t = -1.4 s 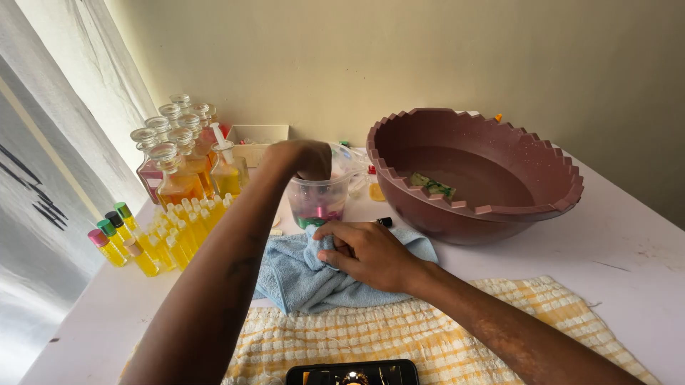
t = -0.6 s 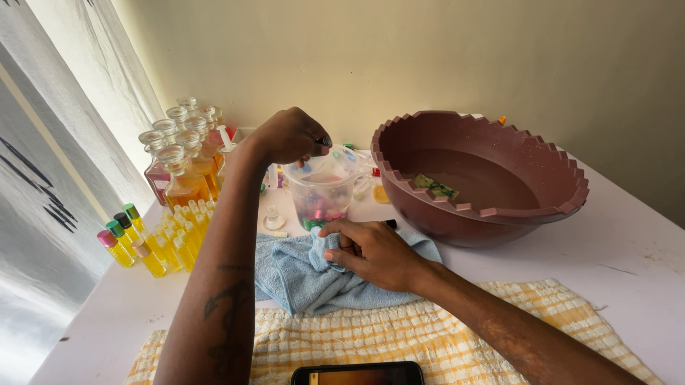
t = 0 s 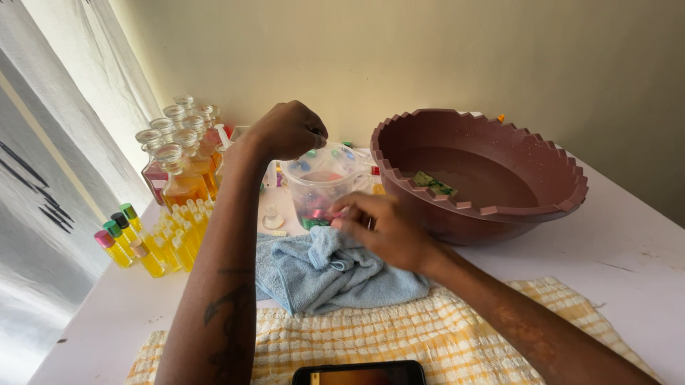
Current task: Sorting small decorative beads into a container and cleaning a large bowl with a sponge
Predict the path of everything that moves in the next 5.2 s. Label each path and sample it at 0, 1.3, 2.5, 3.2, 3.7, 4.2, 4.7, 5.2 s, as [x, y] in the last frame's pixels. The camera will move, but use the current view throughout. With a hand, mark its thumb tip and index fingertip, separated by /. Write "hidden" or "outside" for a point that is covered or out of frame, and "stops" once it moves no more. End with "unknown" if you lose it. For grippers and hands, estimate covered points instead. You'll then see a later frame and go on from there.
small black cap with silver rim: [320, 138] [307, 134] [307, 123] [303, 119] [299, 116] [306, 119] hidden hidden
thin wire brush with white tip: hidden hidden hidden hidden [318, 127] [328, 138] [355, 142] [354, 141]
left hand: [319, 141]/[325, 136] [321, 146]/[323, 143] [318, 121]/[315, 125] [310, 112]/[313, 114] [313, 115]/[313, 113] [323, 119]/[310, 117] [327, 183]/[334, 173] [327, 193]/[327, 173]
right hand: [336, 222]/[332, 212] [303, 181]/[305, 179] [340, 154]/[319, 140] [312, 133]/[306, 129] [318, 139]/[314, 127] [329, 143]/[326, 154] [355, 142]/[353, 144] [355, 142]/[353, 143]

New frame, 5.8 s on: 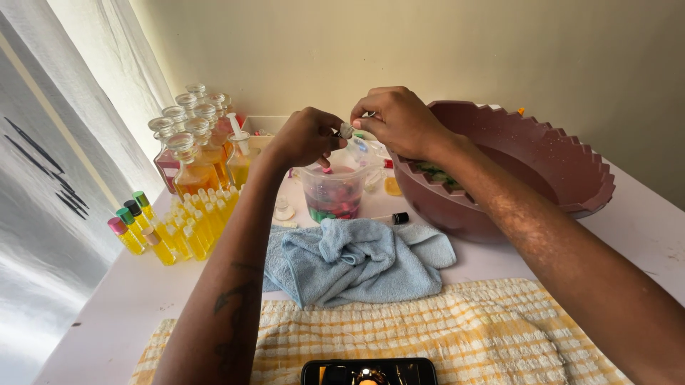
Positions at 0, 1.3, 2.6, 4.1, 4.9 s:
small black cap with silver rim: [336, 132] [339, 109] [335, 105] [337, 96] [337, 102]
thin wire brush with white tip: [354, 125] [357, 100] [347, 106] [352, 101] hidden
left hand: [342, 145]/[346, 136] [350, 111]/[349, 117] [342, 107]/[340, 106] [341, 102]/[344, 93] [344, 101]/[344, 103]
right hand: [355, 123]/[352, 123] [349, 102]/[350, 105] [350, 108]/[347, 119] [354, 103]/[346, 109] [353, 114]/[345, 117]

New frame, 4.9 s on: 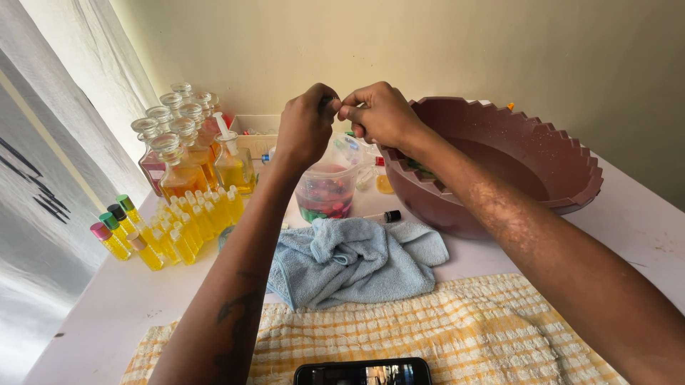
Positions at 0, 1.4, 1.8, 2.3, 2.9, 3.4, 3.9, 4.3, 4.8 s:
small black cap with silver rim: [327, 101] hidden hidden [318, 136] [326, 136] [332, 137] [331, 137] [331, 133] [331, 115]
thin wire brush with white tip: hidden hidden [347, 116] [362, 107] [357, 129] [354, 113] [344, 132] [342, 128] [341, 115]
left hand: [335, 99]/[335, 102] [334, 101]/[333, 117] [336, 118]/[335, 120] [326, 148]/[320, 137] [327, 175]/[335, 165] [339, 151]/[336, 143] [335, 147]/[337, 143] [337, 144]/[340, 141] [337, 122]/[338, 128]
right hand: [344, 112]/[336, 116] [341, 108]/[338, 113] [344, 123]/[345, 131] [364, 112]/[364, 122] [361, 134]/[361, 138] [359, 115]/[350, 114] [350, 126]/[352, 131] [347, 124]/[351, 132] [345, 109]/[342, 119]

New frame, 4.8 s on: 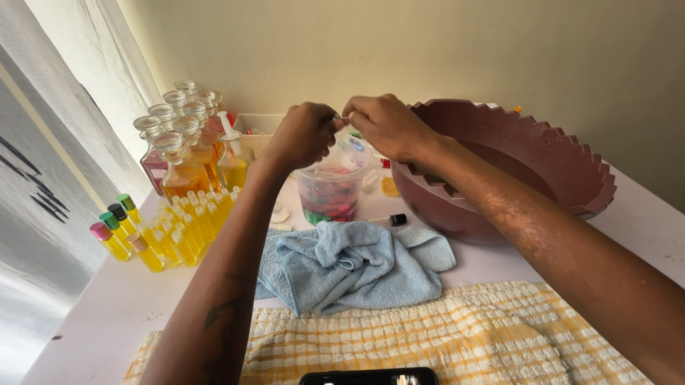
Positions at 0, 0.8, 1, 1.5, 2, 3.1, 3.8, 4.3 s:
small black cap with silver rim: [335, 118] [342, 124] [340, 107] [337, 113] [334, 118] [336, 97] [320, 122] hidden
thin wire brush with white tip: [345, 118] [349, 118] [349, 116] [348, 113] [345, 112] [357, 100] [352, 115] [350, 132]
left hand: [340, 125]/[341, 131] [338, 133]/[343, 136] [343, 111]/[345, 111] [342, 123]/[344, 122] [336, 122]/[337, 122] [340, 102]/[338, 114] [327, 127]/[326, 133] [330, 175]/[327, 166]
right hand: [350, 112]/[346, 122] [353, 112]/[356, 116] [354, 120]/[357, 126] [351, 110]/[360, 112] [364, 101]/[364, 111] [373, 98]/[368, 110] [371, 102]/[364, 110] [362, 122]/[364, 137]

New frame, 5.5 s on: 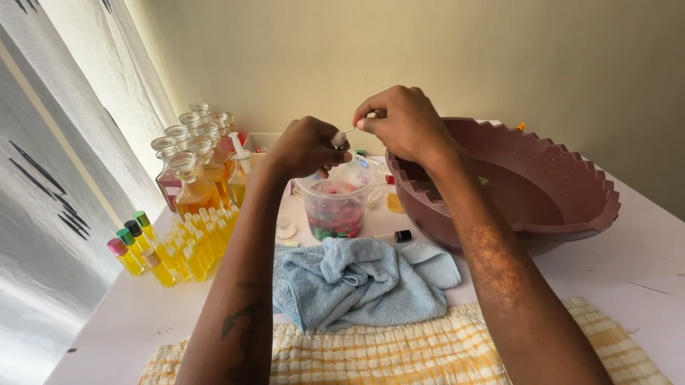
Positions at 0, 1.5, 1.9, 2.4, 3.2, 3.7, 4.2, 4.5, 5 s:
thin wire brush with white tip: [350, 130] [351, 129] [356, 115] [349, 117] [353, 139] [350, 132] [352, 133] [368, 135] [377, 134]
left hand: [346, 160]/[344, 155] [348, 134]/[347, 141] [348, 112]/[356, 129] [344, 131]/[329, 151] [349, 151]/[350, 158] [343, 122]/[345, 142] [329, 127]/[339, 119] [357, 120]/[335, 149] [333, 185]/[337, 186]
right hand: [361, 123]/[352, 118] [359, 125]/[353, 126] [364, 116]/[358, 114] [348, 112]/[344, 101] [354, 133]/[350, 141] [358, 134]/[355, 142] [355, 132]/[345, 130] [376, 131]/[369, 130] [386, 135]/[381, 135]

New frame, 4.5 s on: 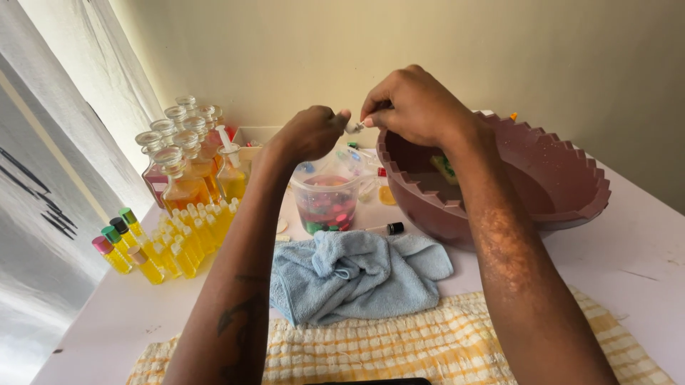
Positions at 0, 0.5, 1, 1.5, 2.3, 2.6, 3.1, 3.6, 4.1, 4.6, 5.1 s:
small black cap with silver rim: hidden hidden hidden [337, 144] [336, 122] [335, 121] [332, 116] [331, 108] [332, 104] [333, 98] hidden
thin wire brush with white tip: [360, 125] [369, 125] [362, 130] [354, 115] [347, 119] [346, 118] hidden hidden hidden hidden hidden
left hand: [348, 111]/[327, 141] [326, 178]/[330, 179] [331, 182]/[335, 183] [341, 160]/[338, 154] [342, 133]/[344, 131] [342, 130]/[342, 121] [331, 107]/[342, 127] [341, 113]/[334, 110] [334, 94]/[334, 101] [325, 82]/[334, 122] [336, 89]/[340, 107]
right hand: [367, 122]/[360, 121] [378, 126]/[373, 126] [369, 130]/[364, 128] [358, 113]/[352, 116] [350, 116]/[351, 126] [350, 122]/[345, 129] [347, 116]/[341, 125] [348, 112]/[345, 123] [345, 100]/[340, 109] [341, 101]/[341, 111] [346, 99]/[347, 116]

